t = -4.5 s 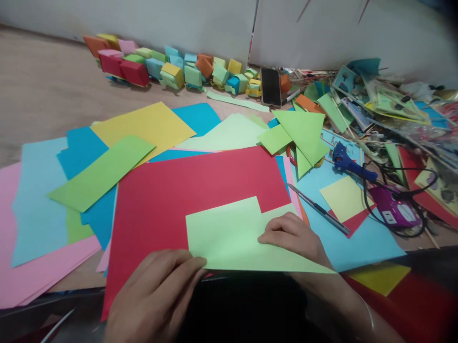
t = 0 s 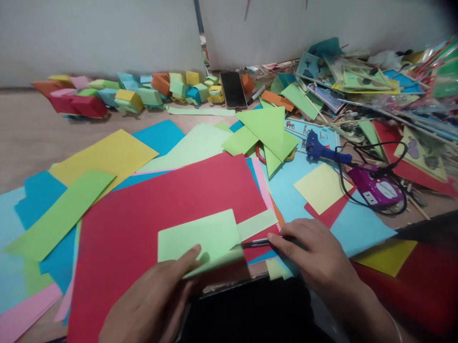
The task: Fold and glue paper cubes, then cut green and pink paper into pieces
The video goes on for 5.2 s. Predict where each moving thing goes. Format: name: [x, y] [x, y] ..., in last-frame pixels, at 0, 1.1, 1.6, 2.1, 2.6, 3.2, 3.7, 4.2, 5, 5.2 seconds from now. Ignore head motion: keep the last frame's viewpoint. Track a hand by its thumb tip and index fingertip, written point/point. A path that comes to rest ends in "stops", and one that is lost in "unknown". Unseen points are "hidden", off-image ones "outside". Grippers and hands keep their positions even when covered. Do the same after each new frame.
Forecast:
light green paper sheet: [200, 243] [205, 233] [208, 216] [209, 215] [208, 215] [210, 216] [206, 220] [206, 225] stops
metal craft knife: [266, 242] [267, 248] [266, 231] [259, 236] [256, 236] [252, 240] [235, 250] [229, 253] [225, 261] [225, 262]
left hand: [190, 283]/[197, 253] [239, 313]/[242, 241] [246, 287]/[239, 220] [249, 284]/[238, 219] [249, 284]/[237, 219] [249, 285]/[237, 219] [227, 269]/[226, 220] [180, 257]/[195, 259] [165, 266]/[191, 263] [167, 264]/[193, 260]
right hand: [283, 241]/[269, 237] [282, 251]/[270, 249] [284, 238]/[268, 231] [272, 242]/[260, 236] [270, 244]/[258, 237] [267, 250]/[255, 241] [243, 262]/[233, 251] [243, 261]/[232, 255] [245, 266]/[228, 257] [254, 265]/[229, 252]

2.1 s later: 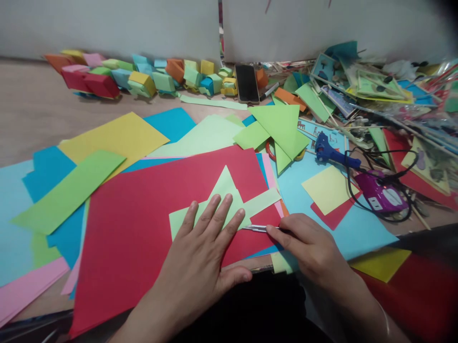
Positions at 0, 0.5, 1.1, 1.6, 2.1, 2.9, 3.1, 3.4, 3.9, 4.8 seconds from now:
light green paper sheet: [218, 205] [217, 205] [218, 206] [217, 209] [214, 215] [214, 217] [213, 217] [213, 216] [213, 216] [203, 211]
metal craft knife: [268, 230] [266, 229] [262, 233] [244, 241] [239, 242] [236, 249] [237, 250] [247, 251] [243, 254] [237, 234]
left hand: [254, 275]/[246, 211] [254, 275]/[245, 211] [254, 276]/[245, 212] [235, 258]/[237, 211] [189, 242]/[201, 247] [174, 250]/[197, 251] [176, 249]/[198, 248] [173, 251]/[199, 246] [171, 249]/[202, 241] [170, 245]/[194, 227]
right hand: [280, 237]/[267, 230] [278, 238]/[266, 231] [274, 244]/[262, 234] [250, 253]/[240, 242] [251, 252]/[239, 246] [252, 257]/[235, 248] [261, 257]/[238, 242] [280, 259]/[263, 249] [281, 262]/[265, 262] [255, 235]/[243, 235]

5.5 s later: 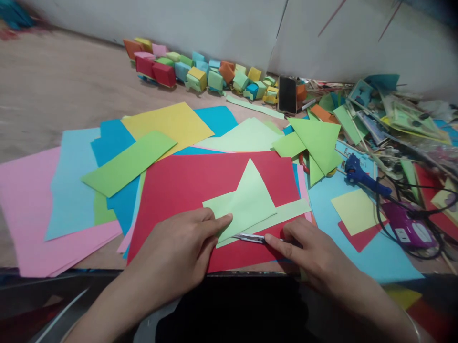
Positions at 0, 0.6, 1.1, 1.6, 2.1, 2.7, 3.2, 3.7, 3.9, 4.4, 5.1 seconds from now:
light green paper sheet: [242, 206] [245, 211] [243, 211] [242, 211] [242, 210] [254, 213] [237, 207] [246, 202] [240, 205] [234, 205] [231, 204]
metal craft knife: [263, 239] [258, 243] [255, 239] [255, 247] [255, 249] [266, 244] [311, 217] [257, 241] [250, 242] [248, 241] [243, 264]
right hand: [282, 249]/[265, 238] [277, 252]/[261, 241] [275, 246]/[259, 234] [278, 261]/[256, 244] [281, 264]/[259, 246] [287, 259]/[272, 249] [337, 238]/[315, 216] [275, 247]/[259, 236] [268, 246]/[252, 236] [266, 246]/[251, 236] [267, 256]/[251, 252]

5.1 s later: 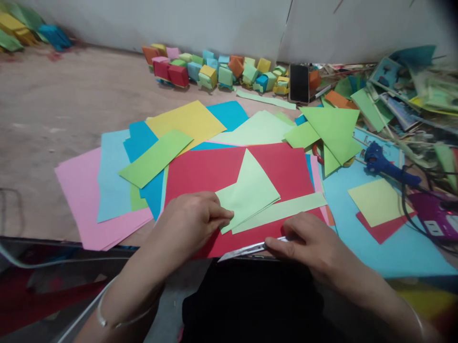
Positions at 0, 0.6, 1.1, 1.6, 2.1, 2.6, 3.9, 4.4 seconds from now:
light green paper sheet: [245, 193] [252, 197] [252, 200] [234, 199] [332, 256] [437, 156] [362, 173] [362, 173]
metal craft knife: [258, 248] [309, 201] [333, 211] stops
folded light green paper triangle: hidden hidden [275, 202] [308, 141] stops
stack of colored paper with red top sheet: [222, 181] [222, 181] [222, 181] [222, 181] [222, 181] [235, 191] [236, 195] [235, 181]
left hand: [226, 215]/[230, 221] [236, 214]/[232, 185] [230, 202]/[227, 196] [225, 206]/[217, 192] [273, 239]/[284, 237] [235, 263]/[240, 219] [160, 238]/[182, 226] [167, 212]/[154, 187]
right hand: [281, 243]/[265, 239] [330, 204]/[308, 194] [299, 185]/[294, 191] [323, 187]/[310, 174] [321, 247]/[298, 240] outside [280, 242]/[279, 209] [286, 218]/[283, 226]

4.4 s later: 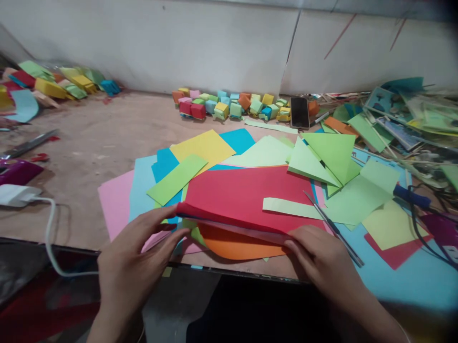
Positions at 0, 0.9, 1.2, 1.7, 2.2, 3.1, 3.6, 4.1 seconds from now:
stack of colored paper with red top sheet: [243, 200] [245, 199] [241, 203] [253, 196] [259, 194] [245, 201] [268, 194] [269, 191]
pink paper sheet: [190, 245] [190, 245] [190, 245] [190, 245] [219, 225] [213, 239] [214, 219] [214, 219]
left hand: [185, 228]/[176, 205] [181, 235]/[186, 241] [184, 226]/[189, 225] [185, 232]/[173, 207] [190, 250]/[197, 233] [208, 244]/[213, 215] [174, 244]/[165, 219] [181, 241]/[179, 235]
right hand: [291, 237]/[289, 246] [292, 234]/[291, 244] [285, 246]/[283, 245] [278, 232]/[271, 244] [278, 229]/[274, 234] [268, 234]/[262, 247] [274, 224]/[266, 234] [271, 225]/[266, 232]

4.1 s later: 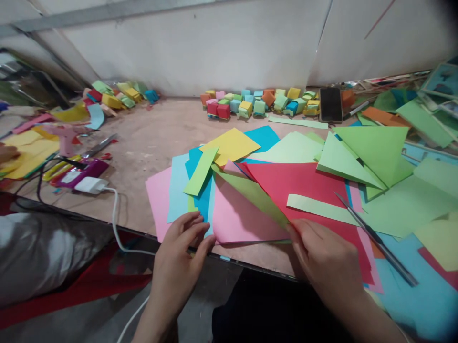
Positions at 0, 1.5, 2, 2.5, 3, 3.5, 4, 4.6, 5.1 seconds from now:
stack of colored paper with red top sheet: [297, 191] [285, 199] [261, 171] stops
pink paper sheet: [243, 214] hidden hidden [271, 242] [302, 261] [280, 223] [276, 229] [279, 225] [279, 219]
right hand: [300, 226]/[294, 232] [301, 234]/[290, 233] outside/[327, 215] [354, 249]/[328, 208] [351, 254]/[330, 237] [377, 237]/[354, 223] [338, 228]/[338, 245] [336, 237]/[324, 221] [332, 233]/[320, 221]

